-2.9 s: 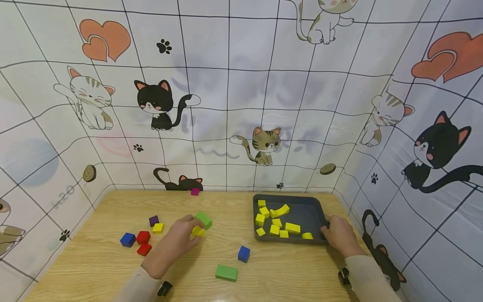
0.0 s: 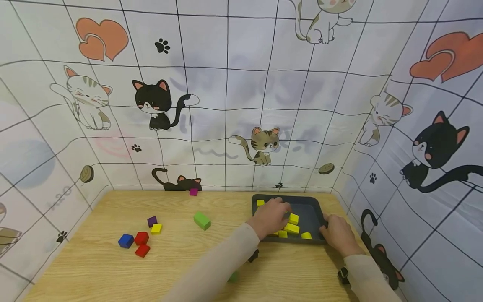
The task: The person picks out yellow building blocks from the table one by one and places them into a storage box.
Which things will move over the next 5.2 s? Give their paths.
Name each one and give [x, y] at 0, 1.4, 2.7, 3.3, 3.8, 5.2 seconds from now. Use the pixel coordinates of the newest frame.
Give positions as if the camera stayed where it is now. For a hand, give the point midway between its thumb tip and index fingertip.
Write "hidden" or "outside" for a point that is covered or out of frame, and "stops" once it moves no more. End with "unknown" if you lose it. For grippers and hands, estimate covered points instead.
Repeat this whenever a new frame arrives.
small yellow square block: [156, 228] [156, 228] [158, 227] [159, 227] [161, 226] [184, 217]
left hand: [291, 216] [208, 216] [165, 227] [166, 228] [166, 228] [191, 218]

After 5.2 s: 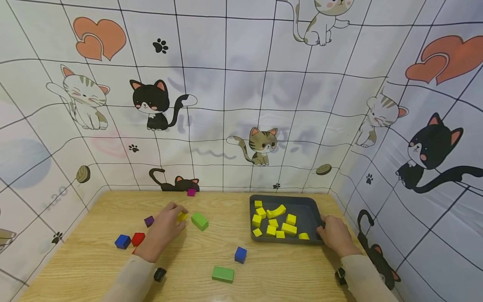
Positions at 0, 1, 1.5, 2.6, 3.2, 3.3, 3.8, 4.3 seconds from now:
small yellow square block: [182, 217] [228, 207] [254, 204] [270, 207] stops
left hand: [189, 219] [234, 208] [259, 205] [276, 205] [265, 207] [262, 208] [242, 216] [204, 229]

